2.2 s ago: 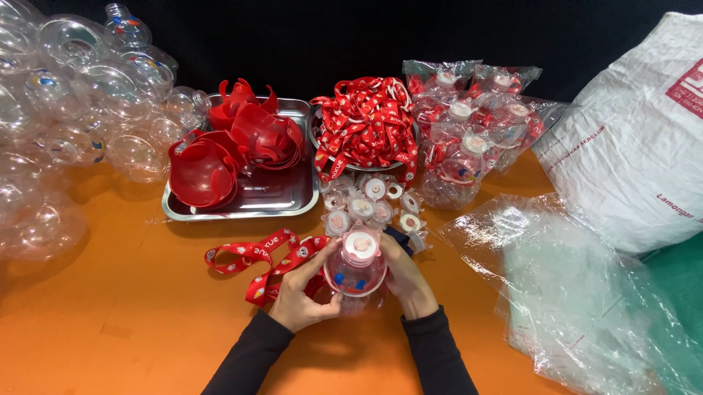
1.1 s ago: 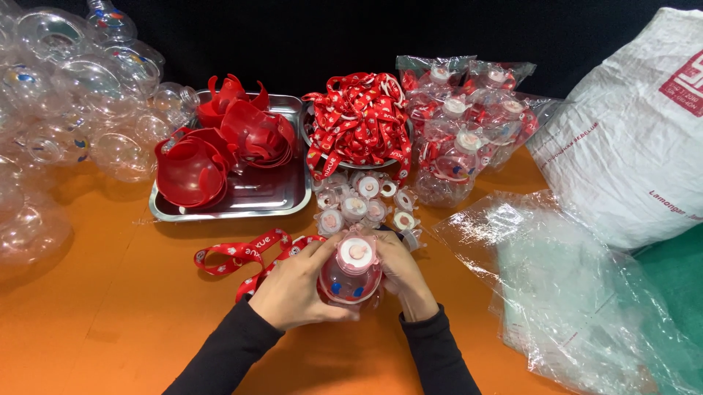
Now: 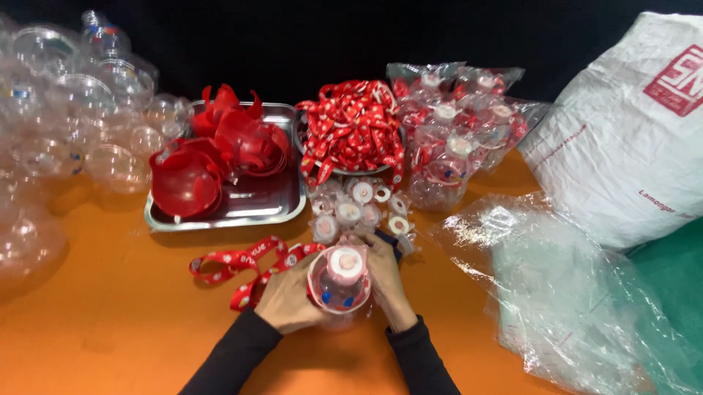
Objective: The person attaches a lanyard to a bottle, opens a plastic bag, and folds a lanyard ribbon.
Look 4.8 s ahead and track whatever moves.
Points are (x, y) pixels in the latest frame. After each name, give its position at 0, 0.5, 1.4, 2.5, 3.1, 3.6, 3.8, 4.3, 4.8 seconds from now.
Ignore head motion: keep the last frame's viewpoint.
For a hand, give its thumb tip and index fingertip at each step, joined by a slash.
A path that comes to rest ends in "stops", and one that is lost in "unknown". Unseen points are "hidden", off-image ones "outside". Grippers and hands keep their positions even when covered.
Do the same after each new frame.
clear snowman bottle with red cape: (341, 285) (345, 286) (340, 289) (322, 283) (325, 285) (327, 293) (325, 293) (324, 294) (314, 290)
left hand: (344, 313)/(338, 248) (361, 319)/(341, 240) (350, 320)/(340, 251) (329, 305)/(308, 243) (328, 309)/(317, 247) (337, 321)/(312, 241) (336, 329)/(314, 249) (334, 323)/(320, 252) (328, 312)/(302, 245)
right hand: (345, 239)/(342, 235) (367, 238)/(352, 236) (353, 311)/(354, 249) (356, 281)/(353, 265) (387, 269)/(386, 259) (362, 281)/(366, 296) (360, 279)/(362, 266) (359, 277)/(364, 285) (365, 279)/(372, 294)

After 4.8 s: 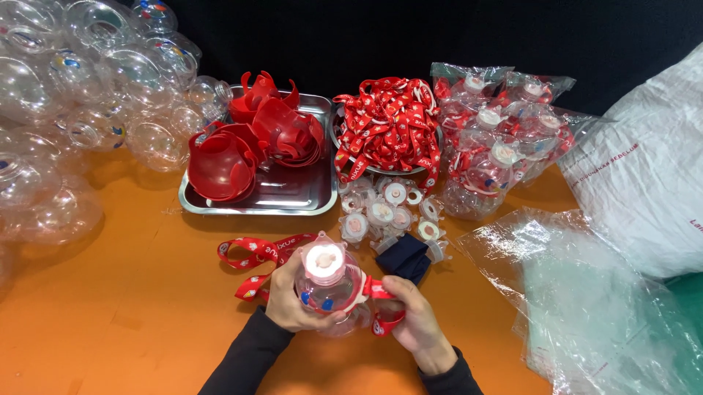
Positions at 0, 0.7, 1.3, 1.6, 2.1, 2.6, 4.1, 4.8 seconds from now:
clear snowman bottle with red cape: (332, 289) (331, 286) (319, 280) (302, 277) (342, 288) (364, 285) (388, 279) (392, 281)
red printed lanyard: (265, 259) (267, 256) (263, 254) (336, 259) (268, 259) (278, 259) (306, 277) (307, 277)
left hand: (345, 312)/(323, 242) (351, 312)/(314, 246) (343, 304)/(303, 243) (335, 310)/(281, 258) (327, 314)/(320, 240) (337, 287)/(326, 274) (339, 264)/(321, 276) (334, 275)/(311, 291)
right hand: (382, 281)/(388, 297) (388, 279)/(399, 292) (363, 296)/(362, 265) (406, 279)/(410, 259) (333, 317)/(355, 244) (369, 306)/(376, 240) (398, 289)/(409, 243) (390, 299)/(412, 248)

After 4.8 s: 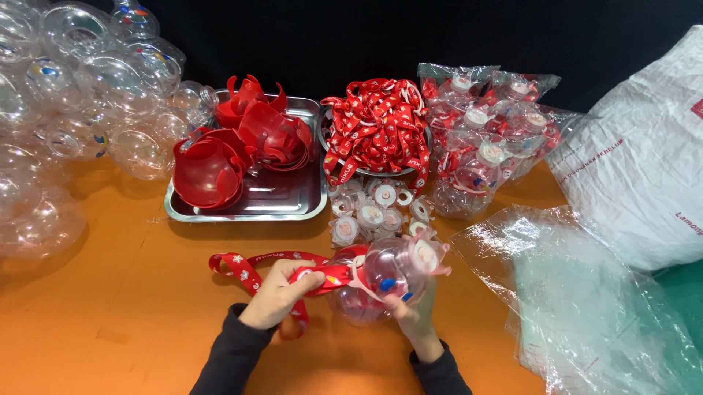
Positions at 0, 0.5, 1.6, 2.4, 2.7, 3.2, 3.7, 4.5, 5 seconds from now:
clear snowman bottle with red cape: (382, 278) (376, 285) (370, 277) (348, 273) (343, 278) (342, 272) (332, 271) (331, 282) (331, 280)
red printed lanyard: (297, 276) (263, 274) (270, 267) (257, 277) (259, 276) (257, 275) (257, 273) (268, 258) (267, 258)
left hand: (324, 274)/(301, 291) (345, 276)/(329, 292) (321, 277)/(316, 240) (352, 299)/(336, 242) (355, 307)/(344, 254) (349, 297)/(337, 241) (338, 297)/(319, 223) (353, 302)/(342, 250) (349, 304)/(337, 247)
right hand: (380, 295)/(401, 244) (361, 309)/(395, 251) (356, 304)/(383, 246) (394, 276)/(354, 257) (357, 295)/(354, 247) (356, 291)/(347, 245) (365, 279)/(365, 263) (364, 283)/(356, 286) (387, 285)/(378, 280)

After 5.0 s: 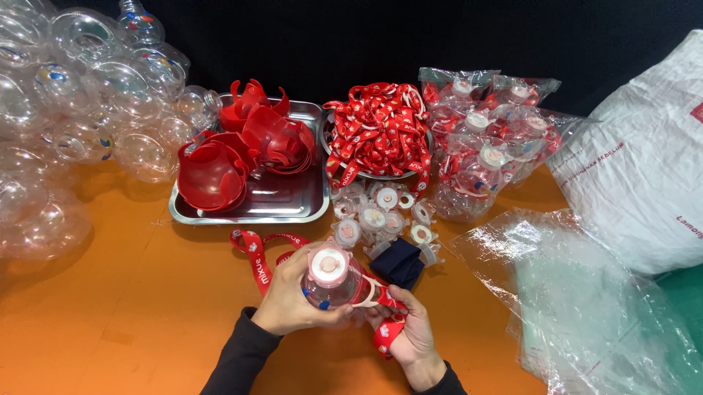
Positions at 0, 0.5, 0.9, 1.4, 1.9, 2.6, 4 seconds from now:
clear snowman bottle with red cape: (333, 283) (331, 275) (350, 274) (355, 277) (358, 282) (354, 283) (351, 254)
red printed lanyard: (269, 261) (260, 260) (259, 259) (276, 256) (290, 272) (285, 270) (280, 266)
left hand: (351, 307)/(340, 250) (346, 292)/(307, 228) (319, 267)/(317, 239) (326, 267)/(309, 283) (321, 263)/(333, 271) (318, 261)/(328, 242) (330, 290)/(342, 241)
right hand: (389, 288)/(380, 284) (363, 300)/(378, 254) (328, 299)/(354, 243) (345, 285)/(364, 238) (369, 270)/(363, 236) (366, 286)/(370, 238) (383, 263)/(366, 233)

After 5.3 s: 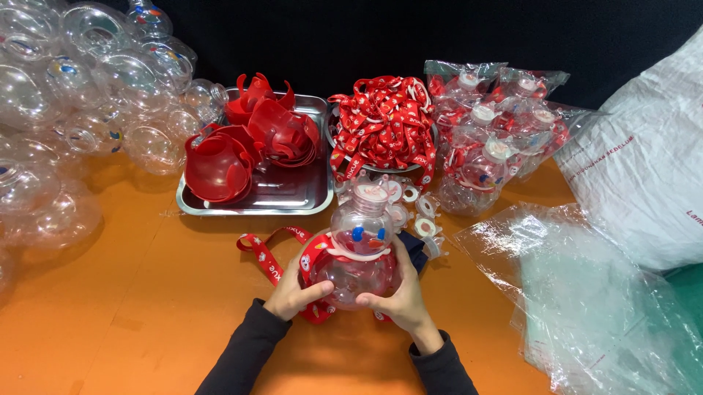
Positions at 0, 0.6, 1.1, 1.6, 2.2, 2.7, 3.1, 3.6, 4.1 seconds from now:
clear snowman bottle with red cape: (356, 250) (332, 277) (329, 272) (293, 214) (299, 234) (315, 251) (316, 250) (310, 252) (310, 252)
red printed lanyard: (280, 266) (272, 265) (285, 283) (331, 308) (342, 312) (355, 316) stops
clear plastic bag: (554, 282) (554, 282) (554, 282) (554, 282) (554, 282) (554, 285) (550, 283) (523, 240) (398, 269)
left hand: (334, 284)/(338, 234) (332, 302)/(327, 241) (304, 280)/(332, 235) (294, 226)/(272, 186) (309, 252)/(284, 199) (324, 275)/(300, 209) (312, 264)/(301, 211) (316, 285)/(278, 233) (358, 316)/(347, 317)
right hand: (357, 296)/(380, 229) (344, 322)/(366, 237) (408, 274)/(347, 269) (325, 307)/(330, 280) (340, 286)/(360, 254) (483, 251)/(501, 240) (475, 255)/(487, 249) (493, 253)/(492, 241) (366, 324)/(360, 303)

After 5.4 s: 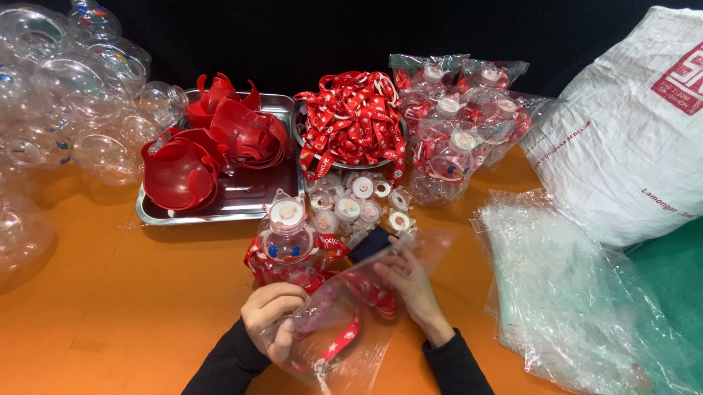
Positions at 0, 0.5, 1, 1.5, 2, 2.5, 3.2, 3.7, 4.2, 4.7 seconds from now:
clear snowman bottle with red cape: (287, 247) (287, 247) (287, 247) (287, 247) (287, 247) (287, 247) (287, 247) (287, 247) (284, 251) (353, 264)
red printed lanyard: (335, 307) (335, 307) (335, 307) (335, 307) (335, 307) (335, 307) (335, 307) (335, 307) (335, 307) (319, 329)
clear plastic bag: (354, 307) (347, 290) (353, 271) (351, 242) (346, 292) (328, 325) (333, 314) (264, 324) (187, 331) (210, 309)
left hand: (291, 319)/(302, 308) (273, 268)/(266, 260) (272, 260)/(251, 258) (260, 223)/(282, 215) (256, 281)/(255, 254) (257, 289)/(258, 283) (249, 322)/(266, 297) (181, 343)/(166, 342) (54, 349)/(76, 341) (73, 332)/(102, 317)
right hand: (377, 268)/(389, 236) (411, 252)/(399, 241) (423, 262)/(419, 251) (396, 276)/(395, 249) (424, 254)/(416, 257) (393, 270)/(387, 262) (407, 270)/(408, 271) (398, 286)/(398, 282) (280, 290)/(316, 214) (348, 288)/(383, 237)

